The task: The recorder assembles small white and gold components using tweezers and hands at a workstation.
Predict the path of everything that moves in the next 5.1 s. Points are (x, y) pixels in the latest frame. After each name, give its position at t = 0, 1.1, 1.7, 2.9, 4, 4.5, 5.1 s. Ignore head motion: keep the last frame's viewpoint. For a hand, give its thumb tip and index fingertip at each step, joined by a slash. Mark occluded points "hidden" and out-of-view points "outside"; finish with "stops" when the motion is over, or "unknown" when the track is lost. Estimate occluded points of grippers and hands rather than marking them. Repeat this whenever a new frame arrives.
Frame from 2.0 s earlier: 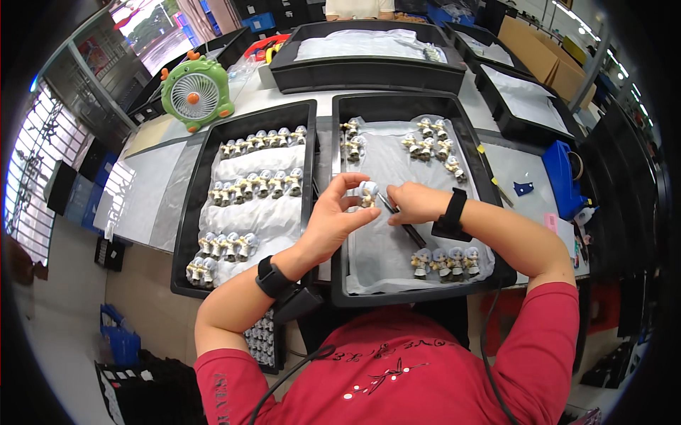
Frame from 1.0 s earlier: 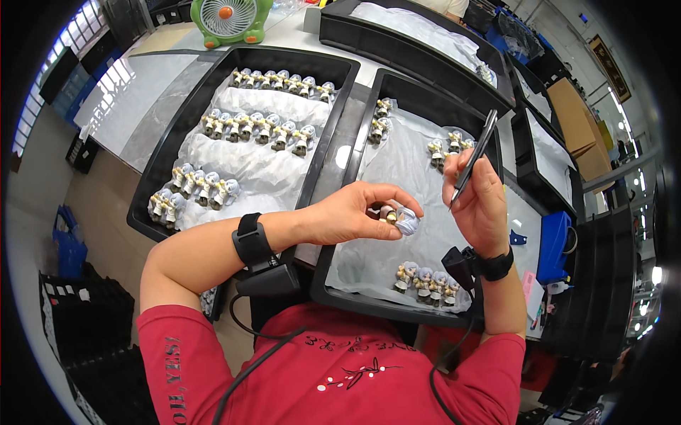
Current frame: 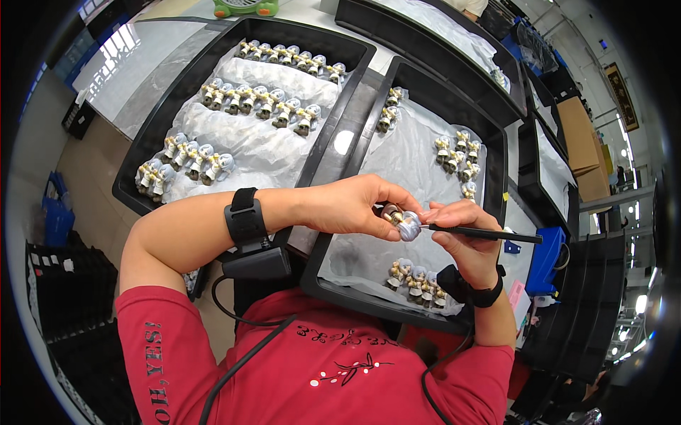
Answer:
white and gold figurine: (402, 222) (405, 220) (406, 221) (401, 210) (416, 185) (413, 196) (215, 155)
black pen-shaped craft knife: (482, 233) (526, 240) hidden hidden hidden hidden hidden
small grey sanding stick: (500, 248) (500, 248) (512, 240) (471, 226) (448, 190) (443, 197) (442, 207)
left hand: (399, 239)/(420, 221) (387, 235)/(404, 214) (393, 232)/(416, 215) (403, 226)/(417, 207) (405, 168)/(431, 169) (401, 171)/(421, 173) (219, 155)/(225, 131)
right hand: (429, 236)/(436, 223) (510, 242)/(509, 245) (503, 229)/(504, 231) (454, 225)/(454, 218) (389, 215)/(430, 156) (389, 222)/(422, 168) (403, 206)/(414, 167)

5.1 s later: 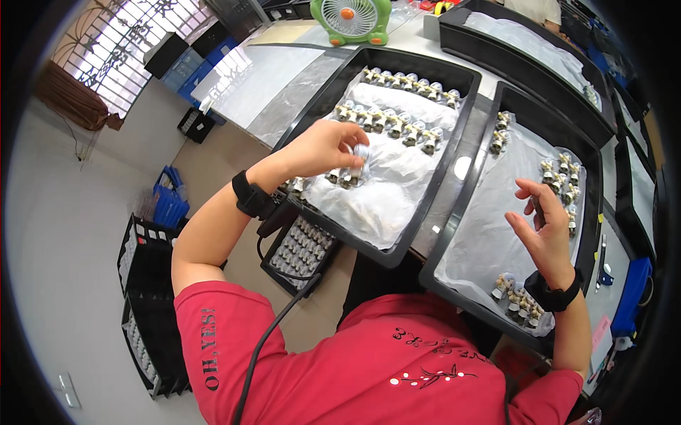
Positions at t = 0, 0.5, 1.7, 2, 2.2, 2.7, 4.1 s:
white and gold figurine: (359, 161) (317, 186) stops
white and gold figurine: (503, 286) (503, 286) (513, 238) (521, 205) (522, 201) (522, 202) (511, 209)
small grey sanding stick: (538, 214) (532, 212) (544, 207) (547, 206) (549, 209) (547, 212) (549, 205)
left hand: (359, 163)/(364, 145) (320, 192)/(323, 175) (523, 207)/(523, 193) (518, 201)/(527, 189) (520, 198)/(530, 184) (517, 203)/(521, 176) (505, 221)/(523, 199)
right hand: (511, 219)/(520, 183) (513, 217)/(515, 189) (516, 257)/(515, 216) (522, 226)/(525, 173) (520, 235)/(534, 165) (508, 234)/(535, 163) (537, 208)/(537, 191)

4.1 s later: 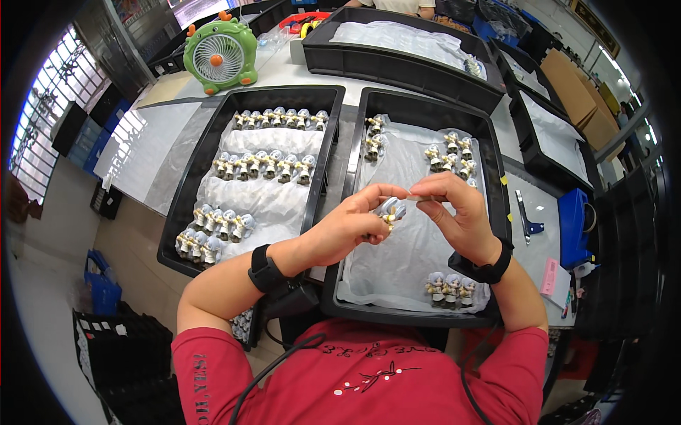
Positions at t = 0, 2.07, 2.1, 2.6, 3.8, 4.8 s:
white and gold figurine: (389, 215) (377, 202) (378, 202) (384, 205) (372, 199) hidden
left hand: (387, 228)/(405, 198) (387, 200)/(403, 183) (383, 189)/(400, 180) (367, 172)/(409, 180) (378, 188)/(393, 167) (226, 256)/(234, 236)
right hand: (420, 203)/(413, 188) (414, 210)/(420, 181) (410, 215)/(418, 182) (392, 234)/(399, 183) (409, 208)/(421, 163) (422, 190)/(414, 181)

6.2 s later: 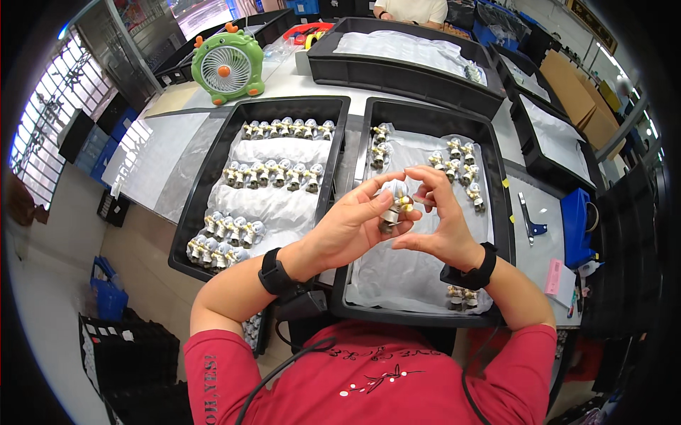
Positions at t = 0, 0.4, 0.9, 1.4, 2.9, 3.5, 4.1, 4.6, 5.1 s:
white and gold figurine: (394, 205) (393, 206) (393, 206) (392, 207) (389, 209) (261, 241) (259, 263) hidden hidden
left hand: (388, 189)/(407, 176) (386, 190)/(407, 178) (388, 194)/(397, 177) (404, 216)/(391, 174) (384, 187)/(415, 182) (269, 244)/(271, 225) (262, 268)/(259, 249) (257, 265)/(260, 250) (288, 264)/(298, 237)
right hand: (394, 246)/(408, 176) (393, 236)/(401, 179) (398, 235)/(404, 182) (396, 237)/(410, 172) (399, 227)/(415, 169) (418, 200)/(417, 174) (414, 203)/(411, 184) (415, 201)/(411, 191) (448, 254)/(447, 246)

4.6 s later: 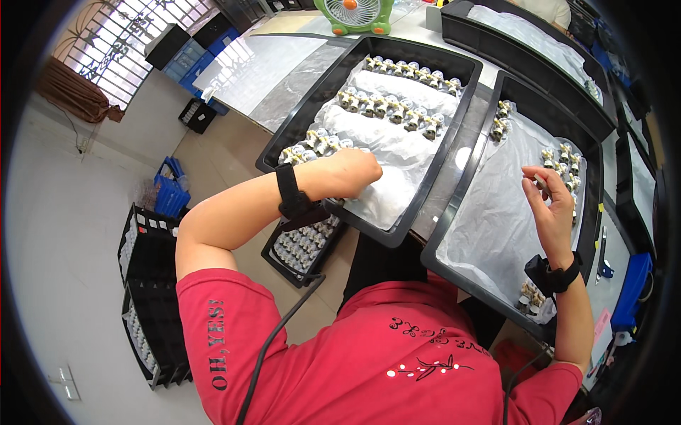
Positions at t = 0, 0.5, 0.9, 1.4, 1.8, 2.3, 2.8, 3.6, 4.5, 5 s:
white and gold figurine: (528, 294) (528, 294) (527, 283) (525, 182) (524, 179) (524, 178) (525, 177) (529, 178) (519, 169) (521, 172)
small grey sanding stick: (541, 187) hidden hidden hidden hidden (533, 197) (537, 197) (541, 195) (541, 198) (539, 204)
small yellow tape piece: hidden hidden hidden (522, 188) (515, 181) hidden hidden hidden (508, 177) (505, 180)
left hand: (349, 192)/(358, 178) (391, 197)/(411, 173) (509, 242)/(523, 224) (517, 176)/(530, 169) (510, 167)/(522, 167) (513, 192)/(513, 161) (508, 177)/(509, 152) (503, 172)/(512, 153) (500, 162)/(505, 144) (496, 156)/(513, 145)
right hand: (528, 183)/(527, 172) (534, 251)/(534, 243) (522, 286)/(531, 264) (510, 202)/(538, 151) (492, 217)/(525, 155) (492, 215)/(520, 159) (498, 215)/(526, 158) (497, 215)/(531, 158) (506, 206)/(528, 169) (518, 193)/(519, 182)

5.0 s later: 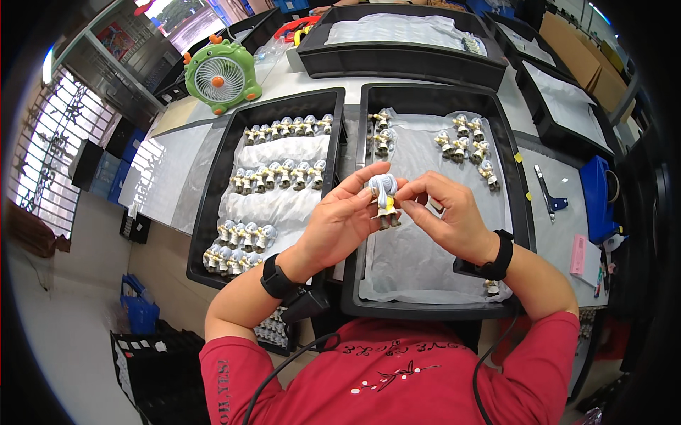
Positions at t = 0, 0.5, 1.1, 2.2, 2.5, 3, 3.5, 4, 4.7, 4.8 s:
white and gold figurine: (385, 200) (389, 212) (391, 217) (386, 211) (381, 208) (378, 205) (378, 197) (385, 201) (390, 214) (392, 215)
small grey sanding stick: (436, 205) (434, 210) (430, 215) (451, 188) (450, 188) (450, 190) (435, 197) (436, 195) (446, 206) (439, 213)
small yellow tape piece: (389, 202) (389, 215) (395, 219) (408, 192) (409, 191) (408, 192) (403, 196) (404, 190) (400, 200) (397, 207)
left hand: (368, 187)/(386, 163) (377, 196)/(400, 181) (381, 197)/(404, 184) (368, 200)/(393, 175) (363, 194)/(390, 173) (359, 187)/(386, 170) (362, 182)/(373, 173) (366, 186)/(378, 180) (366, 185)/(394, 191) (368, 185)/(397, 194)
right hand: (409, 207)/(404, 197) (406, 218)/(404, 211) (406, 217)/(409, 214) (423, 191)/(417, 193) (423, 191)/(416, 193) (422, 191)/(416, 193) (415, 193)/(408, 198) (418, 189)/(411, 194) (416, 195)/(416, 192) (412, 205)/(413, 201)

